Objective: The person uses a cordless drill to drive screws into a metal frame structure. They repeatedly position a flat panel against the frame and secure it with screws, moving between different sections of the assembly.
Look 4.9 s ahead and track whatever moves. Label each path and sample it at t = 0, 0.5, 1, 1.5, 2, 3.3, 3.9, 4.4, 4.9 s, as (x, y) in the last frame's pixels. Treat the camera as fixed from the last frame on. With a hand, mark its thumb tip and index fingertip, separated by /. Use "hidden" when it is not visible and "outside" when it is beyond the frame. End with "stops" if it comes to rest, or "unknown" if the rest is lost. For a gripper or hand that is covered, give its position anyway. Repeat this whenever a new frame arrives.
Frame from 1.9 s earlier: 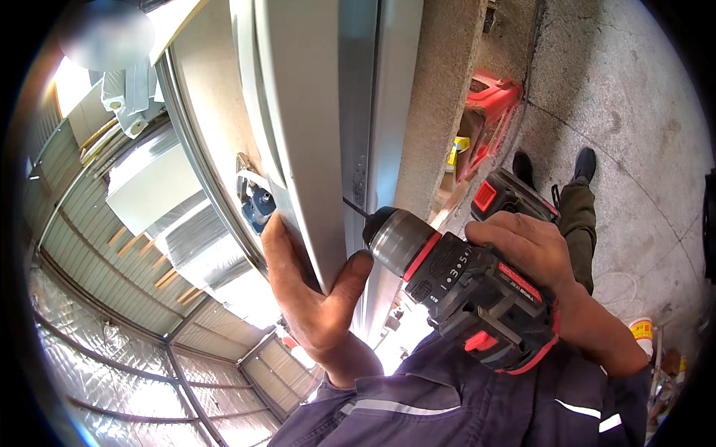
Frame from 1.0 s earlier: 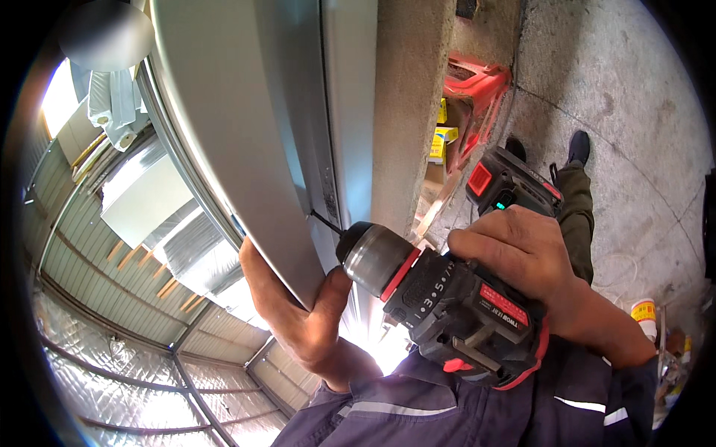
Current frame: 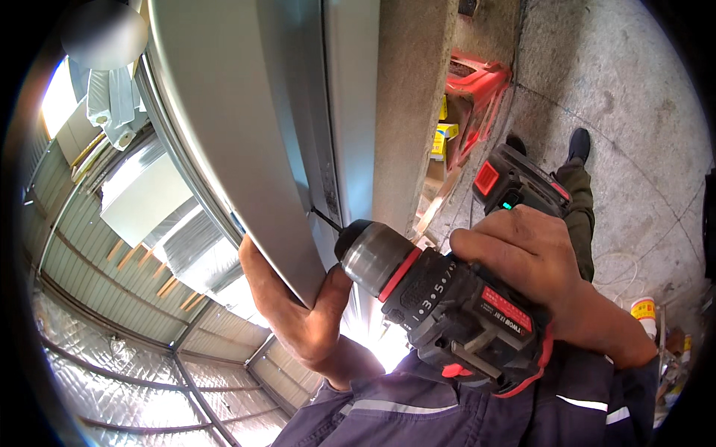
red and black cordless drill: (461, 305) (458, 300) (459, 300) (458, 303) (461, 306) (456, 301) (553, 343) hidden (45, 259)
left hand: (343, 268)/(275, 216) (342, 265)/(278, 218) (340, 265)/(278, 221) (337, 268)/(276, 222) (344, 267)/(276, 218) (336, 270)/(271, 216) (350, 261)/(274, 207) (361, 243)/(285, 196) (377, 244)/(291, 192)
right hand: (471, 294)/(448, 239) (467, 293)/(446, 238) (468, 294)/(445, 235) (469, 291)/(445, 235) (472, 291)/(446, 235) (470, 297)/(453, 235) (548, 336)/(551, 291) unknown

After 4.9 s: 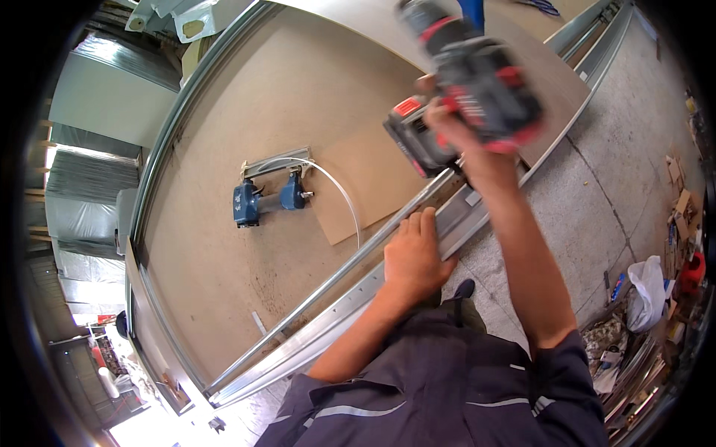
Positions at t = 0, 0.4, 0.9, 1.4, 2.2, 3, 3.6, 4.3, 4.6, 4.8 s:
red and black cordless drill: (470, 89) (336, 138) (343, 148) stops
blue cordless drill: (472, 13) (472, 13) (472, 13) outside (602, 256) (503, 346) (498, 330) (501, 310) stops
small screw: hidden (507, 74) (507, 74) (507, 74) hidden (461, 288) (457, 260) (463, 228) stops
left hand: (451, 253)/(430, 211) (453, 258)/(428, 215) (456, 229)/(449, 210) (515, 117)/(509, 109) (528, 125)/(519, 123) (451, 285)/(452, 280) (450, 262)/(451, 255) (448, 235)/(464, 228) stops
right hand: (429, 114)/(433, 104) (332, 160)/(336, 139) (486, 89)/(492, 69) (475, 6)/outside (592, 271)/(596, 254) (493, 363)/(504, 344) (491, 341)/(495, 317) (494, 320)/(500, 292) stops

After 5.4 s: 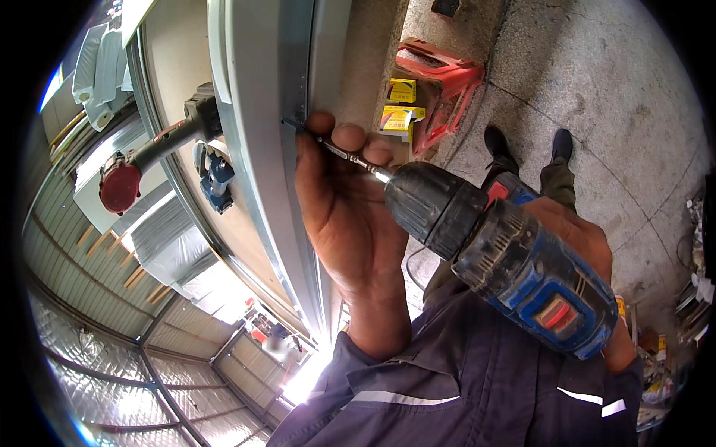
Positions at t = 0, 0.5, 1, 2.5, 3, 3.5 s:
blue cordless drill: (515, 260) (513, 262) (504, 268) (496, 256) (491, 266) (502, 256)
small screw: (293, 125) (293, 123) (297, 127) (289, 122) (288, 136) (285, 143)
left hand: (288, 155)/(310, 120) (284, 156)/(311, 122) (282, 156)/(305, 123) (241, 321)/(202, 230) (303, 189)/(227, 159) (297, 185)/(239, 161)
right hand: (512, 281)/(514, 213) (509, 279)/(510, 212) (508, 284)/(509, 219) (494, 259)/(492, 209) (490, 266)/(494, 221) (492, 257)/(488, 220)

